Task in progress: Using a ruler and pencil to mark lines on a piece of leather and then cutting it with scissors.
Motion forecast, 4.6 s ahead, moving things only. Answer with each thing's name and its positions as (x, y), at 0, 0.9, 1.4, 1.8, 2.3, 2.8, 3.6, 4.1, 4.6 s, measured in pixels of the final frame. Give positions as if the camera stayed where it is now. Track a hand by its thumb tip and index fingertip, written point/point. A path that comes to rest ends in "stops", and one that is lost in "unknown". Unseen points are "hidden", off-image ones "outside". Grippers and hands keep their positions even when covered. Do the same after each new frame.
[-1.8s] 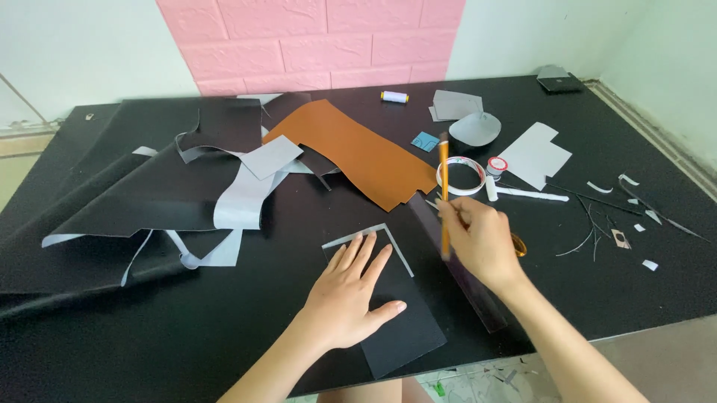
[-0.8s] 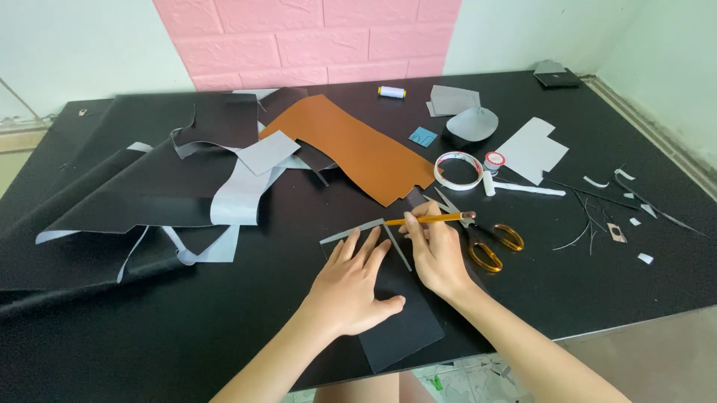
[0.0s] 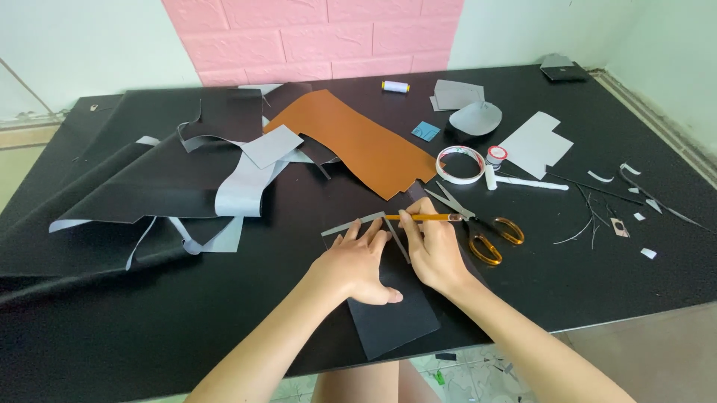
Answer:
yellow pencil: (423, 217) (466, 240) (427, 222) (427, 227) (447, 264) (454, 226) (434, 241) (469, 242) (411, 236)
right hand: (407, 215)/(403, 221) (440, 234)/(430, 234) (410, 220)/(405, 222) (409, 225)/(404, 228) (427, 262)/(428, 272) (430, 223)/(422, 224) (418, 237)/(411, 241) (448, 231)/(430, 225) (414, 235)/(394, 233)

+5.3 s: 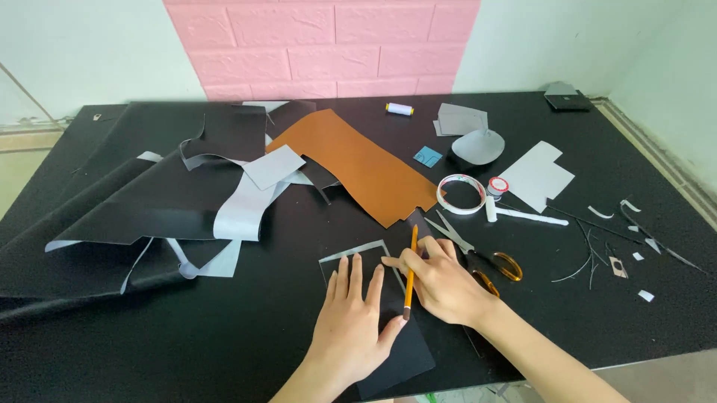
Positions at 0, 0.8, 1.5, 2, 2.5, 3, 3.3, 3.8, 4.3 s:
yellow pencil: (411, 272) (411, 285) (361, 225) (361, 226) (399, 215) (389, 215) (354, 222) (358, 226) (364, 222)
right hand: (413, 269)/(394, 266) (415, 283)/(403, 284) (346, 221)/(340, 249) (347, 225)/(339, 249) (387, 210)/(380, 235) (375, 212)/(369, 239) (339, 221)/(337, 248) (344, 224)/(338, 251) (349, 221)/(344, 248)

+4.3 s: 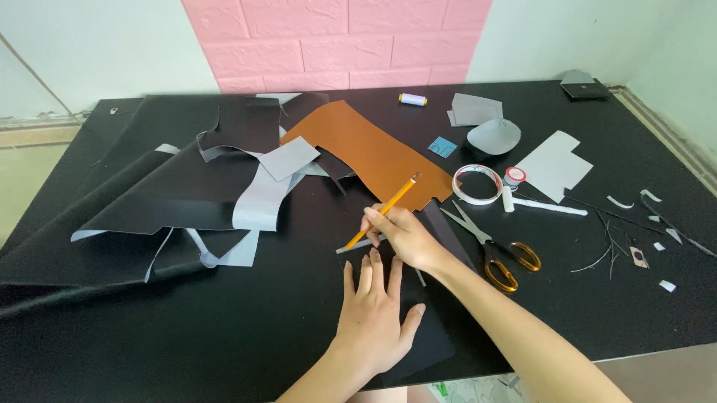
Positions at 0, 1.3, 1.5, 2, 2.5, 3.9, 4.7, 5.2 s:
yellow pencil: (382, 212) (452, 189) (414, 205) (379, 215) (416, 206) (498, 202) (447, 250) (447, 250)
rectangular black leather piece with gray backing: (393, 309) (393, 309) (393, 309) (393, 309) (393, 309) (383, 308) (355, 292) (349, 247)
small gray square leather piece: (380, 265) (380, 265) (380, 265) (380, 265) (380, 265) (380, 265) (380, 265) (439, 184)
left hand: (423, 302)/(399, 256) (427, 304)/(401, 256) (425, 302)/(401, 256) (426, 301)/(401, 258) (426, 302)/(400, 256) (401, 306)/(366, 240) (338, 261)/(338, 234) (332, 203)/(338, 168)
right hand: (368, 210)/(362, 237) (433, 184)/(418, 211) (398, 203)/(389, 230) (362, 216)/(357, 239) (399, 205)/(397, 231) (479, 189)/(461, 190) (424, 218)/(411, 219) (440, 185)/(427, 167)

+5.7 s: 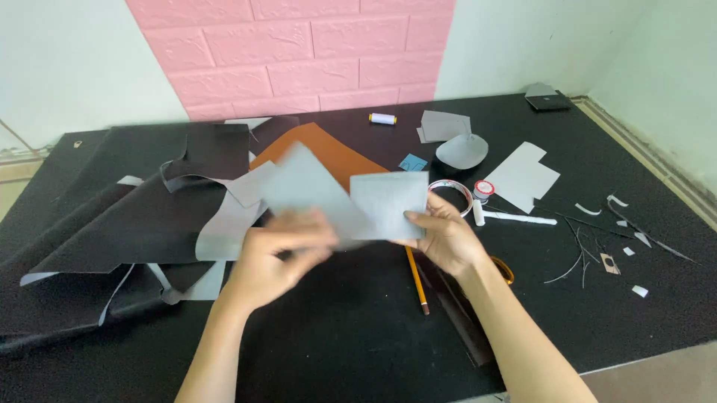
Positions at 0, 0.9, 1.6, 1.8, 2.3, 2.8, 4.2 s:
rectangular black leather piece with gray backing: (311, 199) (345, 325) (345, 325) (345, 325) (345, 325) (345, 325) (354, 340)
small gray square leather piece: (389, 206) (390, 209) (308, 227) (296, 225) (353, 263) (281, 234) (284, 246)
scissors with amber handles: (478, 260) (478, 260) (464, 258) (463, 257) (469, 246) (462, 254) (460, 256)
left hand: (332, 248)/(336, 242) (348, 261)/(320, 209) (303, 217)/(313, 216) (291, 214)/(298, 212) (350, 249)/(340, 265) (272, 226)/(248, 203) (311, 315)/(316, 271)
right hand: (406, 213)/(398, 184) (410, 218)/(404, 184) (497, 280)/(474, 251) (495, 276)/(481, 242) (489, 267)/(487, 246) (485, 266)/(474, 244) (348, 366)/(339, 317)

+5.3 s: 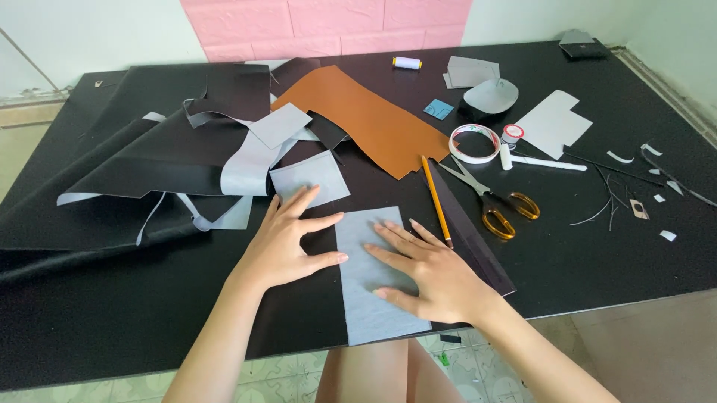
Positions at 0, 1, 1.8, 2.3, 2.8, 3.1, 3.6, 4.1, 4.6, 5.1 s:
scissors with amber handles: (488, 194) (488, 194) (488, 194) (490, 196) (491, 196) (488, 195) (514, 211) (511, 310) (501, 324) (507, 323)
left hand: (344, 258)/(344, 217) (338, 239)/(331, 194) (337, 278)/(342, 270) (323, 254)/(326, 240) (319, 253)/(322, 238) (316, 248)/(317, 230) (336, 273)/(346, 258) (359, 310)/(373, 289) (362, 322)/(372, 291) (363, 323)/(373, 290)
right hand: (376, 294)/(363, 251) (375, 301)/(365, 256) (390, 277)/(381, 240) (503, 221)/(499, 206) (511, 220)/(507, 195) (514, 218)/(509, 189) (538, 230)/(535, 205) (532, 308)/(521, 291) (525, 322)/(511, 303) (545, 322)/(522, 304)

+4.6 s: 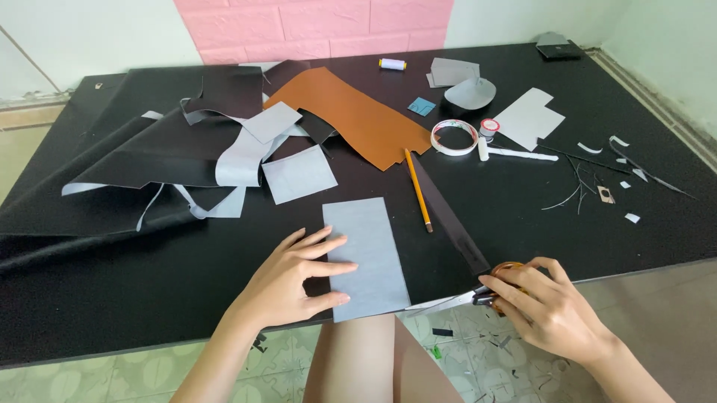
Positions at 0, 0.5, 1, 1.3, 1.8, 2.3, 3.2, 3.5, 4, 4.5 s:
yellow pencil: (418, 190) (418, 190) (418, 190) (418, 190) (418, 190) (418, 190) (383, 200) (375, 201) stops
scissors with amber handles: (475, 297) (481, 297) (480, 297) (477, 297) (490, 213) (481, 209) stops
translucent purple ruler: (447, 212) (447, 212) (447, 212) (447, 212) (447, 212) (447, 212) (405, 232) (401, 233) (400, 234) (440, 216)
left hand: (347, 298)/(357, 270) (348, 299)/(358, 269) (348, 297)/(356, 270) (348, 297)/(357, 268) (349, 297)/(358, 267) (350, 297)/(347, 240) stops
right hand: (499, 297)/(485, 279) (518, 297)/(495, 280) (523, 296)/(497, 281) (521, 296)/(492, 281) (516, 236)/(509, 208) (515, 228)/(494, 202) (420, 284)/(407, 259) (414, 283)/(402, 259) (400, 309)/(402, 261) (477, 279)/(471, 257)

